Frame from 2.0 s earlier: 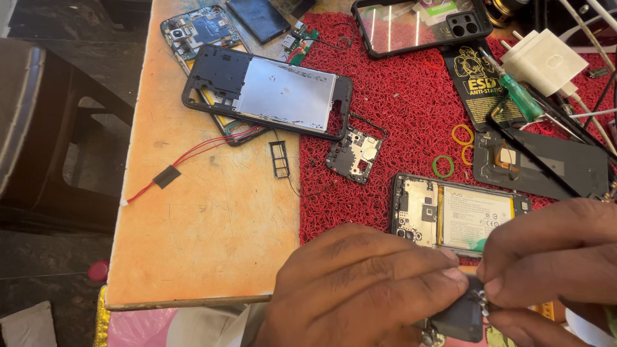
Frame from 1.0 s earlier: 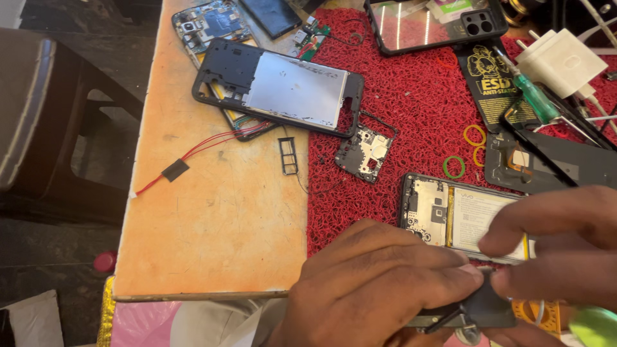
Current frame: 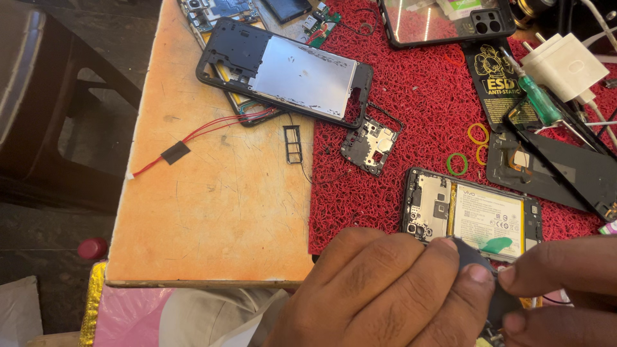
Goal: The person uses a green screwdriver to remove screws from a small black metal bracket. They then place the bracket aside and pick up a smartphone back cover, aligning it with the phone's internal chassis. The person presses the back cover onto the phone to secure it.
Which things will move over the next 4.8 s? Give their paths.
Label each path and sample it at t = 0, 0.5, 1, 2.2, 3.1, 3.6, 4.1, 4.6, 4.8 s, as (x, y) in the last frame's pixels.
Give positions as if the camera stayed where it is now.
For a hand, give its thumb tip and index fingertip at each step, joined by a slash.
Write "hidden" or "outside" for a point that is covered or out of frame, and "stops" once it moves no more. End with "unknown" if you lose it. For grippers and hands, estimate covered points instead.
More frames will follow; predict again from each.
green screwdriver: hidden hidden hidden (600, 283) (487, 234) (470, 238) (462, 205) (465, 214) (459, 213)
black metal bracket: (482, 287) (482, 285) (479, 284) (435, 293) (334, 198) (357, 209) (352, 198) (350, 209) (355, 211)
left hand: (450, 286)/(465, 270) (450, 294)/(467, 271) (449, 310)/(458, 271) (422, 305)/(434, 260) (345, 195)/(340, 153) (363, 219)/(357, 182) (347, 185)/(341, 179) (333, 173)/(330, 173) (328, 170)/(339, 157)
right hand: (521, 335)/(523, 315) (508, 332)/(505, 310) (498, 337)/(492, 312) (513, 282)/(519, 263) (457, 220)/(452, 209) (446, 232)/(446, 205) (448, 216)/(447, 193) (453, 222)/(448, 204) (445, 219)/(439, 198)

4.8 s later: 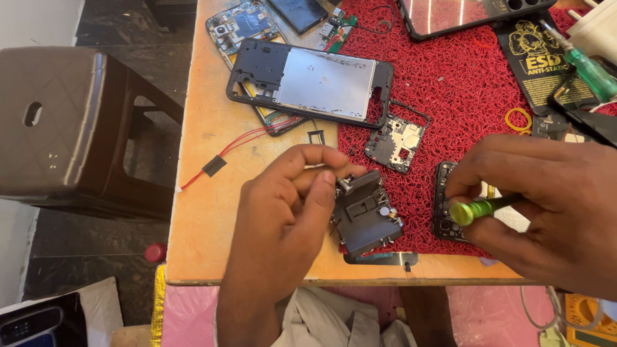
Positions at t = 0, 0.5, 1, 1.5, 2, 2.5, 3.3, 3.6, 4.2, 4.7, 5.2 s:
green screwdriver: (480, 208) (394, 245) (382, 240) (388, 235) (389, 248) (418, 222) (400, 228) (391, 229) (371, 237) (368, 221) (355, 234)
black metal bracket: (364, 214) (360, 215) (359, 217) (357, 218) (360, 219) (368, 228) (361, 242) (358, 244) (355, 240) (353, 236) (348, 237)
small silver screw: hidden hidden hidden hidden hidden hidden (335, 186) (335, 183) (329, 174) (324, 167) (325, 167)
left hand: (334, 177)/(345, 162) (360, 204)/(344, 170) (338, 205)/(343, 157) (318, 182)/(323, 142) (321, 164)/(315, 132) (330, 172)/(316, 136) (316, 168)/(293, 124) (315, 160)/(297, 123) (311, 153)/(297, 119) (305, 149)/(296, 116) (307, 148)/(298, 118)
right hand: (466, 215)/(456, 194) (399, 261)/(381, 232) (391, 251)/(375, 224) (391, 247)/(373, 220) (391, 260)/(376, 224) (395, 231)/(379, 190) (398, 243)/(353, 206) (393, 239)/(357, 209) (396, 227)/(349, 206) (374, 218)/(351, 193) (384, 226)/(343, 191)

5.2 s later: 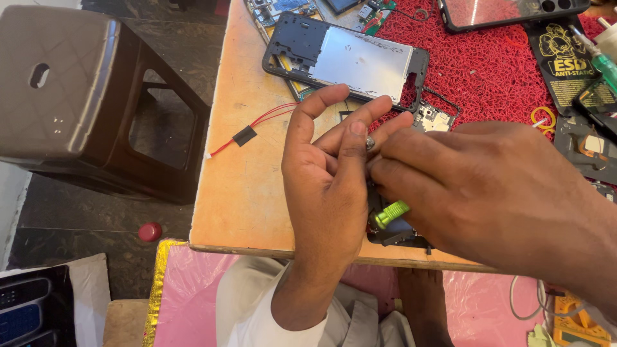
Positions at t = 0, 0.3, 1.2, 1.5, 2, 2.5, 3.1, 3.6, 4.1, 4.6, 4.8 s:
green screwdriver: (392, 212) (380, 207) (474, 172) (450, 179) (414, 188) (406, 178) (395, 164) (488, 122) (504, 141) (501, 148) (512, 160)
black metal bracket: (388, 214) (388, 219) (409, 211) (406, 206) (395, 212) (392, 211) (394, 211) (415, 214) stops
small silver screw: (370, 143) (370, 142) hidden hidden hidden hidden (362, 158) (384, 160) (444, 177) stops
left hand: (356, 120)/(346, 91) (357, 122)/(347, 92) (396, 147)/(388, 99) (379, 155)/(368, 104) (368, 186)/(369, 172) (364, 164)/(367, 167) (352, 148)/(360, 154) (364, 146)/(379, 149) (408, 193)/(408, 177) (450, 195)/(441, 166) (445, 190)/(438, 168)
right hand: (421, 207)/(385, 168) (398, 214)/(389, 175) (419, 159)/(420, 122) (426, 193)/(416, 153) (398, 199)/(384, 166) (384, 197)/(381, 171) (380, 181)/(382, 160) (433, 155)/(420, 158) (459, 174)/(443, 182) (461, 172)/(443, 176) (460, 181)/(441, 184)

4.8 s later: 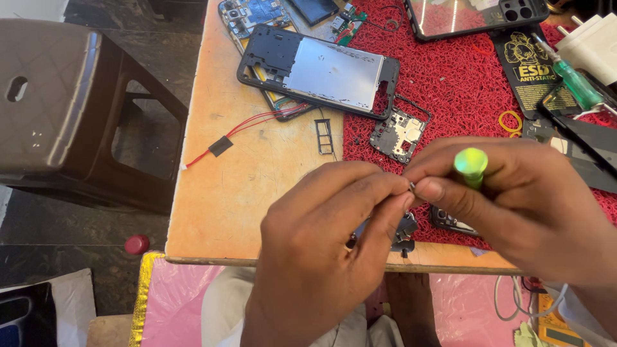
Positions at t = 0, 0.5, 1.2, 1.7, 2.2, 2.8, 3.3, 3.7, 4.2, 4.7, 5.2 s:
green screwdriver: (471, 168) (456, 214) (446, 200) (444, 202) (447, 207) (439, 182) (431, 175) (425, 187) (448, 164) (442, 151) (426, 194)
left hand: (404, 199)/(396, 179) (406, 207)/(403, 183) (406, 204)/(394, 183) (402, 209)/(397, 190) (399, 214)/(395, 193) (376, 203)/(376, 187) (381, 208)/(380, 191) (378, 198)/(381, 183) (391, 200)/(393, 191) (389, 205)/(391, 189) (379, 198)/(383, 193)
right hand: (426, 189)/(410, 192) (437, 206)/(425, 177) (436, 203)/(415, 176) (431, 212)/(418, 189) (425, 216)/(415, 194) (410, 205)/(393, 191) (414, 206)/(403, 204) (404, 213)/(411, 211) (424, 202)/(411, 195) (421, 197)/(418, 190) (404, 224)/(405, 215)

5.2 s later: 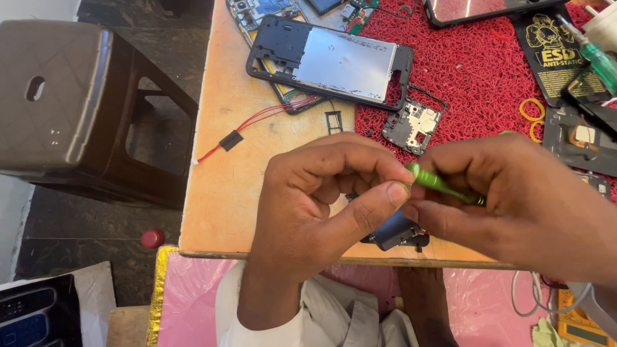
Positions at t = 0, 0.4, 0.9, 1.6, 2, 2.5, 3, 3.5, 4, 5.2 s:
green screwdriver: (442, 186) (451, 156) (471, 146) (431, 199) (434, 166) (559, 147) (549, 158) (544, 160) (572, 130) (496, 170)
black metal bracket: (391, 220) (391, 220) (391, 220) (391, 220) (391, 220) (391, 220) (391, 220) (391, 220) (391, 220) (386, 205)
small silver screw: hidden hidden hidden (380, 194) (377, 182) (445, 202) (446, 201) (433, 197) hidden hidden
left hand: (393, 191)/(397, 186) (406, 198)/(406, 184) (405, 189)/(405, 174) (366, 197)/(359, 179) (368, 186)/(360, 176) (428, 216)/(427, 201) (434, 211)/(426, 194) (439, 210)/(433, 191) (366, 164)/(357, 147) (361, 213)/(364, 174)
right hand: (418, 217)/(418, 208) (443, 197)/(428, 178) (432, 197)/(425, 189) (406, 223)/(419, 217) (428, 193)/(414, 183) (592, 137)/(612, 106) (575, 158)/(608, 118) (582, 156)/(616, 119) (551, 140)/(544, 124) (459, 199)/(489, 116)

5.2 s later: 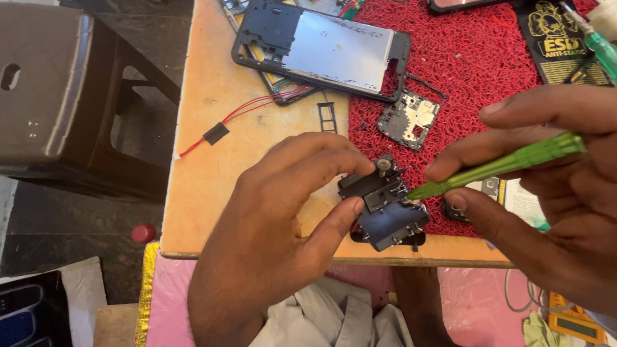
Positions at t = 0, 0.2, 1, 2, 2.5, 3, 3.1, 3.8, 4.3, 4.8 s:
green screwdriver: (501, 166) (514, 158) outside outside outside outside outside (564, 177) (551, 185) (558, 176)
left hand: (356, 211)/(361, 169) (359, 210)/(367, 170) (523, 207)/(504, 195) (497, 209)/(500, 191) (513, 220)/(515, 199) (556, 284)/(540, 277) (561, 277)/(543, 267) (548, 276)/(536, 249) (557, 275)/(538, 247) (528, 289)/(534, 224)
right hand: (460, 196)/(496, 108) (473, 180)/(494, 109) outside outside (601, 215)/(609, 190) (589, 170)/outside (577, 178)/outside (527, 202)/(567, 136) (520, 201)/(526, 158) (496, 189)/(538, 162)

